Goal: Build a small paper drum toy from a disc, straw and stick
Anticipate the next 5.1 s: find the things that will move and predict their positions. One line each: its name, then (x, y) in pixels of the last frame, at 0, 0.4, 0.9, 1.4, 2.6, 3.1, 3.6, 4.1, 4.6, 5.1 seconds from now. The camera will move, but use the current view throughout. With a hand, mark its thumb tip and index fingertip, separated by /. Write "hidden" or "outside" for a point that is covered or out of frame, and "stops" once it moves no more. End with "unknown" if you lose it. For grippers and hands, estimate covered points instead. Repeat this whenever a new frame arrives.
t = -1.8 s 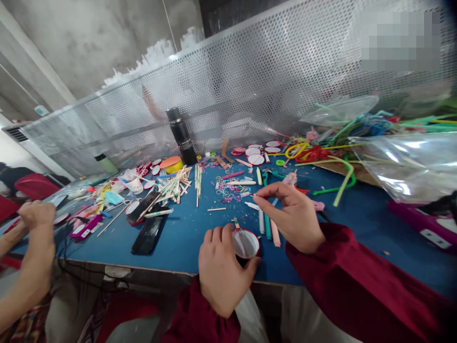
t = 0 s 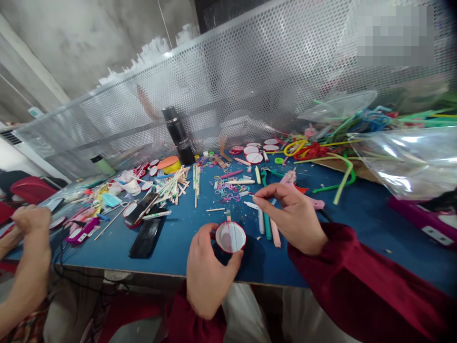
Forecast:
red-rimmed white paper drum with stick: (231, 237) (249, 230) (253, 229) (253, 229) (252, 229) (251, 229) (240, 221) (245, 226) (255, 214) (252, 198)
left hand: (234, 248)/(219, 227) (252, 244)/(233, 217) (253, 243)/(237, 219) (254, 244)/(237, 219) (253, 242)/(238, 219) (253, 242)/(236, 218) (245, 234)/(219, 212) (251, 237)/(222, 217) (234, 223)/(231, 213) (240, 199)/(238, 203)
right hand: (254, 197)/(257, 197) (261, 201)/(265, 202) (263, 200)/(265, 201) (262, 200)/(264, 201) (261, 200)/(263, 199) (261, 201)/(264, 197) (270, 203)/(269, 202) (263, 226)/(259, 225) (274, 212)/(265, 213) (267, 193)/(261, 198)

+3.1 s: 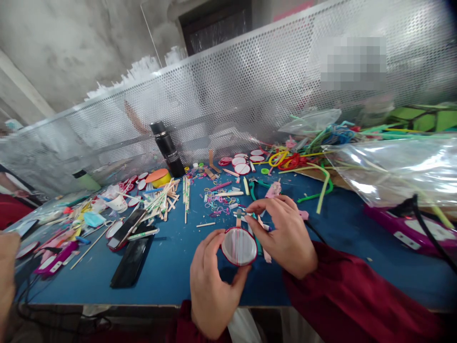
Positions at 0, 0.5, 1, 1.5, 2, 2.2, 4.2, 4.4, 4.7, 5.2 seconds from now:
red-rimmed white paper drum with stick: (239, 247) (226, 239) (231, 244) (241, 229) (238, 213) (232, 206) (220, 201) (224, 202) (230, 207) (227, 204)
left hand: (242, 260)/(224, 235) (234, 252)/(207, 230) (239, 255)/(209, 235) (221, 241)/(218, 230) (227, 215)/(226, 218) (223, 208)/(222, 211) (212, 204)/(211, 206) (216, 205)/(214, 208) stops
right hand: (248, 215)/(250, 212) (256, 218)/(255, 217) (250, 243)/(246, 241) (259, 228)/(252, 228) (252, 208)/(248, 212) (261, 201)/(255, 199) unknown

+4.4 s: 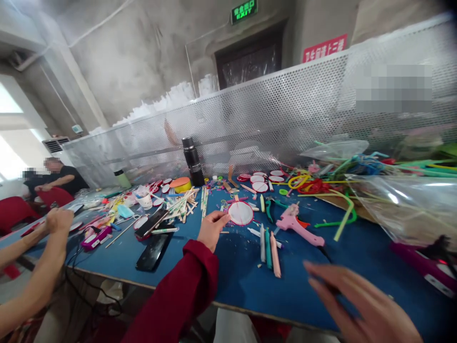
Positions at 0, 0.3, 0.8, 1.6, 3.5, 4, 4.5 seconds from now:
red-rimmed white paper drum with stick: (240, 212) (244, 218) (242, 216) (247, 221) hidden (259, 186) (259, 186)
right hand: (308, 270)/(299, 246) (268, 220)/(260, 200) (273, 230)/(268, 232) (266, 210)/(264, 203) unknown

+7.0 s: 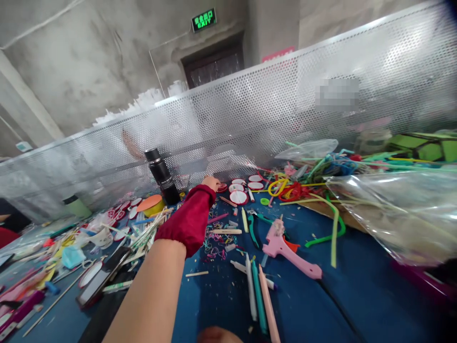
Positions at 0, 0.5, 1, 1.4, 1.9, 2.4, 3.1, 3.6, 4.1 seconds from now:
red-rimmed white paper disc: (221, 187) (223, 188) (196, 190) (206, 252) (209, 260) (207, 259) (219, 261) (211, 275) (224, 247)
left hand: (221, 186)/(220, 183) (227, 186)/(225, 183) (192, 185)/(194, 191) (199, 226)/(201, 240) (201, 245)/(210, 234) (203, 238)/(208, 232) (221, 261)/(220, 249) (212, 246)/(218, 246) (202, 241)/(204, 239)

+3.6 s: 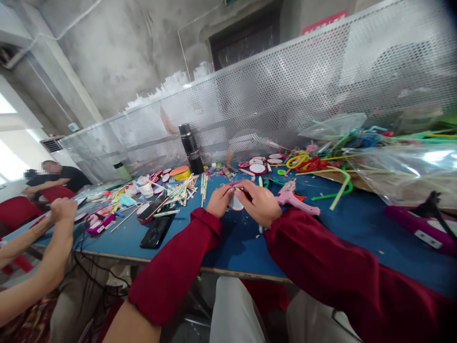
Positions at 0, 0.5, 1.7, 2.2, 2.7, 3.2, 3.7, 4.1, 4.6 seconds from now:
red-rimmed white paper disc: (236, 200) (247, 182) (241, 206) (244, 206) (243, 205) (245, 203) (244, 208) (245, 201) (237, 204)
left hand: (237, 189)/(239, 194) (226, 193)/(227, 193) (235, 194)/(230, 196) (238, 195)/(235, 199) (237, 194)/(235, 196) (240, 197)/(232, 196) (238, 194)/(235, 198) (242, 200)/(237, 197) (237, 190)/(232, 193)
right hand: (239, 191)/(235, 189) (256, 178)/(253, 170) (245, 198)/(239, 194) (245, 198)/(236, 196) (246, 197)/(239, 191) (247, 193)/(238, 192) (242, 198)/(235, 193) (247, 192)/(240, 191) (239, 195)/(239, 195)

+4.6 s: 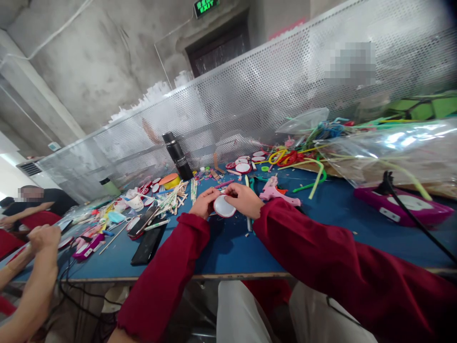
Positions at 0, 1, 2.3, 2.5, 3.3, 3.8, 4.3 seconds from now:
red-rimmed white paper disc: (224, 206) (223, 207) (230, 199) (228, 207) (238, 186) (235, 187) (227, 196)
left hand: (222, 192)/(219, 195) (218, 190)/(218, 193) (217, 186)/(224, 198) (216, 187)/(225, 198) (235, 200)/(237, 201) (233, 202)/(236, 203) (221, 202)/(228, 194)
right hand: (226, 197)/(226, 196) (223, 200)/(223, 195) (230, 189)/(228, 183) (224, 198)/(218, 190) (245, 177)/(243, 178) (241, 178)/(239, 178) (232, 189)/(227, 182)

